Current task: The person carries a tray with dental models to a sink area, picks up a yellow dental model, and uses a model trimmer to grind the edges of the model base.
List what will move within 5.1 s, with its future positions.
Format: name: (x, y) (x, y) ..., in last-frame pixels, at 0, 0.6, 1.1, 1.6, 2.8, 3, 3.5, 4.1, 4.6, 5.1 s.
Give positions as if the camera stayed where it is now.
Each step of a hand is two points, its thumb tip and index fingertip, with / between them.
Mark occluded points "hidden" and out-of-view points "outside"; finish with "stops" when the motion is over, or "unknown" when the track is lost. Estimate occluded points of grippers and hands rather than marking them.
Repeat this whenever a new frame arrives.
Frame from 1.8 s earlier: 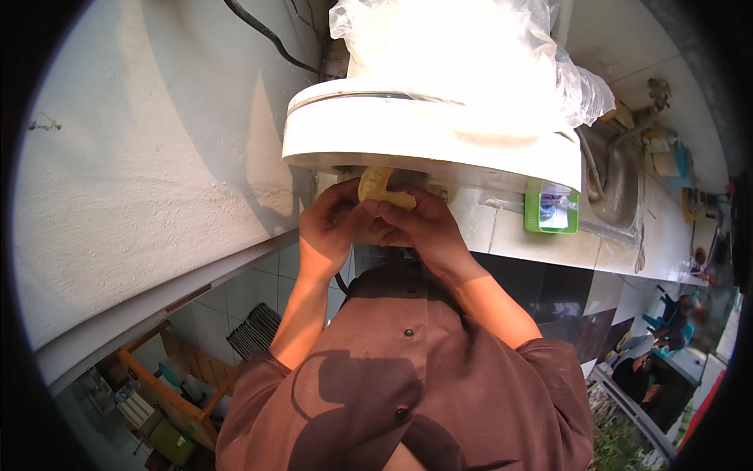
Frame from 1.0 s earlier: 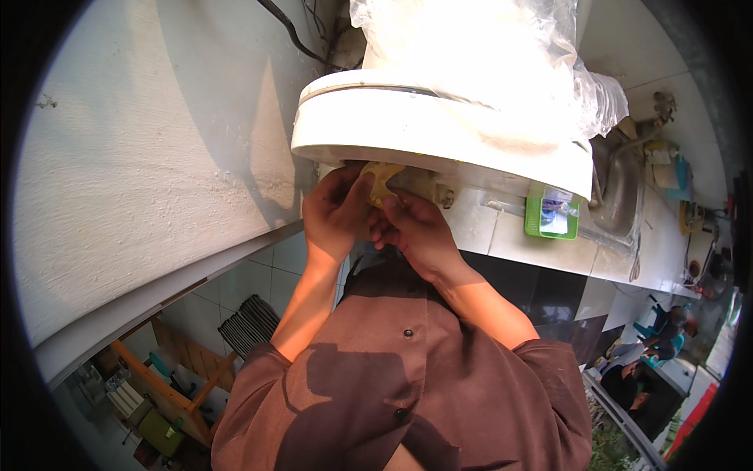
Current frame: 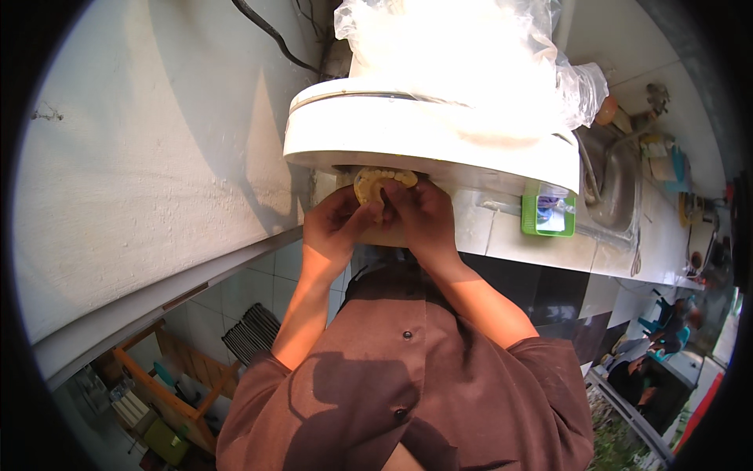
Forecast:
yellow dental model: (376, 180) (367, 180) (364, 180) (357, 182) (350, 193) (363, 209) (370, 207) (371, 196) (364, 187) (364, 188)
left hand: (370, 205)/(372, 192) (364, 194)/(372, 190) (365, 194)/(372, 193) (361, 194)/(365, 194) (375, 205)/(367, 202) (377, 235)/(366, 213) (371, 236)/(352, 207) (362, 219)/(364, 209) (364, 208)/(364, 197) (364, 204)/(364, 193)
right hand: (387, 183)/(382, 194) (381, 173)/(378, 198) (380, 171)/(376, 195) (374, 171)/(373, 192) (364, 189)/(362, 182) (374, 204)/(374, 210) (379, 207)/(387, 191) (391, 224)/(381, 207) (393, 212)/(381, 198) (394, 209)/(381, 196)

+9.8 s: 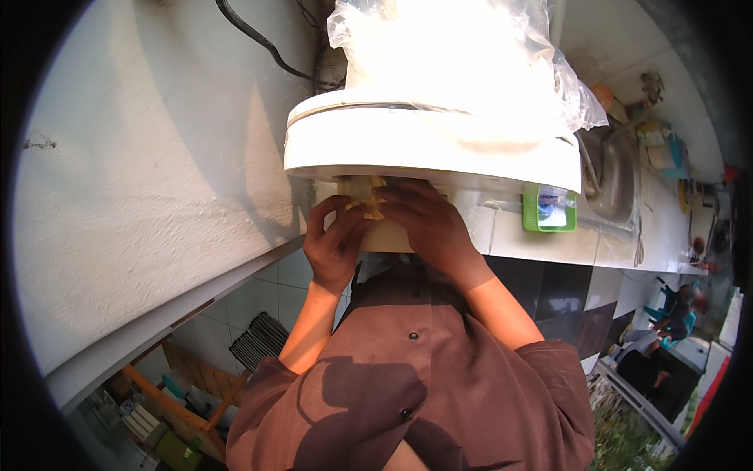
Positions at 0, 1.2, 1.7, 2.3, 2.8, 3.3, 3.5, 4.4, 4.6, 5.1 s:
right hand: (407, 219)/(385, 212) (396, 214)/(379, 205) (396, 214)/(377, 206) (404, 209)/(382, 197) (386, 228)/(386, 203) (387, 220)/(384, 206) (387, 219)/(381, 204) (393, 217)/(383, 201) stops

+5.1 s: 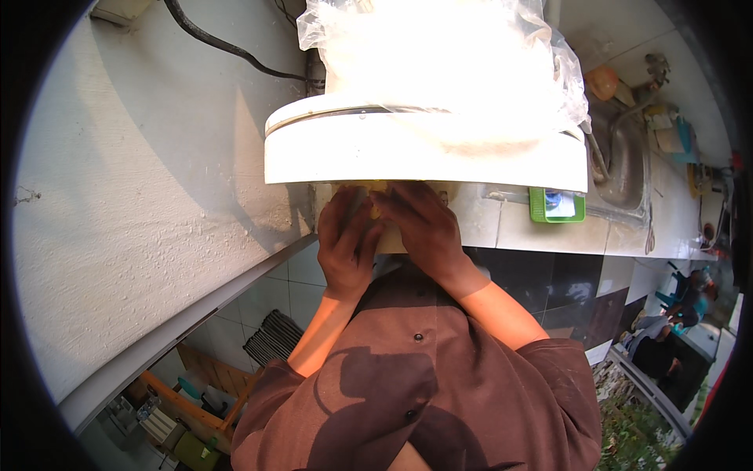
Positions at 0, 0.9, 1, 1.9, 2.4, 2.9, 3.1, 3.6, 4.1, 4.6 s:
yellow dental model: (375, 191) (365, 200) (366, 198) (375, 190) (375, 190) (370, 188) (368, 187) (363, 187) (361, 192) (357, 193)
left hand: (372, 225)/(368, 200) (350, 218)/(335, 198) (350, 210)/(338, 191) (350, 200)/(345, 186) (348, 201)/(345, 187) (343, 205)/(343, 190) (342, 207)/(342, 191) (343, 211)/(342, 196) (347, 216)/(343, 203) (347, 210)/(341, 193)
right hand: (399, 215)/(381, 196) (387, 234)/(383, 221) (386, 236)/(381, 220) (389, 217)/(378, 201) (389, 217)/(380, 200) (398, 217)/(382, 197) (398, 215)/(380, 196) (396, 217)/(383, 192) (401, 217)/(385, 200) (402, 210)/(388, 189)

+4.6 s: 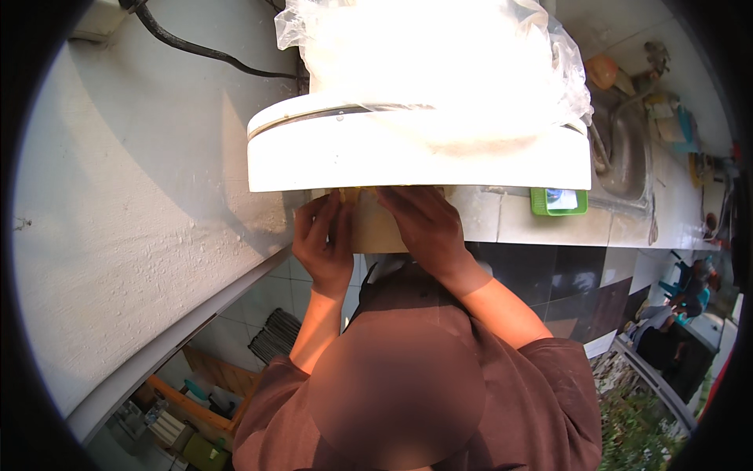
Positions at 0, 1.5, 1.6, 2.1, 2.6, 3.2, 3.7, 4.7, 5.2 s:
left hand: (343, 209)/(336, 192) (345, 212)/(333, 196) (346, 211)/(333, 193) (349, 213)/(332, 190) (354, 214)/(335, 192) (359, 215)/(338, 196) (368, 214)/(343, 204) (371, 214)/(339, 192) (365, 212)/(339, 189)
right hand: (399, 207)/(383, 187) (395, 204)/(383, 182) (396, 203)/(384, 182) (391, 202)/(382, 181) (397, 202)/(383, 184) (397, 196)/(382, 182) stops

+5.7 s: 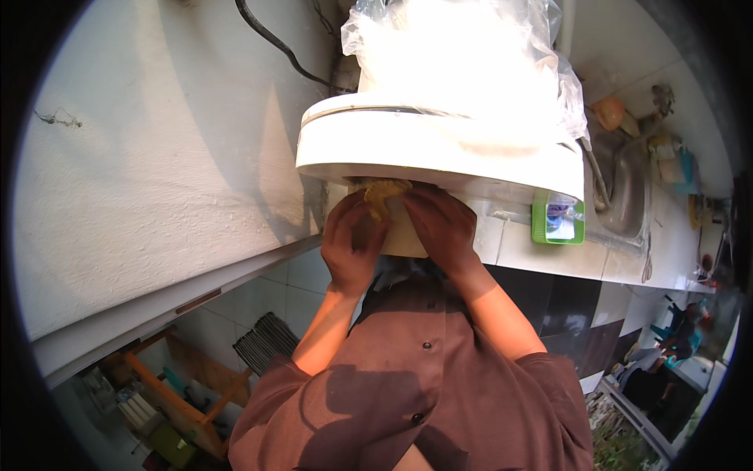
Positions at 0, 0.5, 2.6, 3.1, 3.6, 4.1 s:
yellow dental model: (380, 193) (382, 191) (391, 192) (386, 196) (394, 183) (386, 180)
left hand: (385, 222)/(367, 204) (384, 218)/(370, 197) (395, 202)/(384, 177) (386, 199)/(374, 182) (390, 193)/(379, 176) (383, 193)/(367, 177)
right hand: (412, 205)/(409, 198) (416, 205)/(410, 197) (404, 188)/(407, 175) (401, 188)/(404, 177) (410, 172)/(411, 160) (403, 163)/(399, 158)

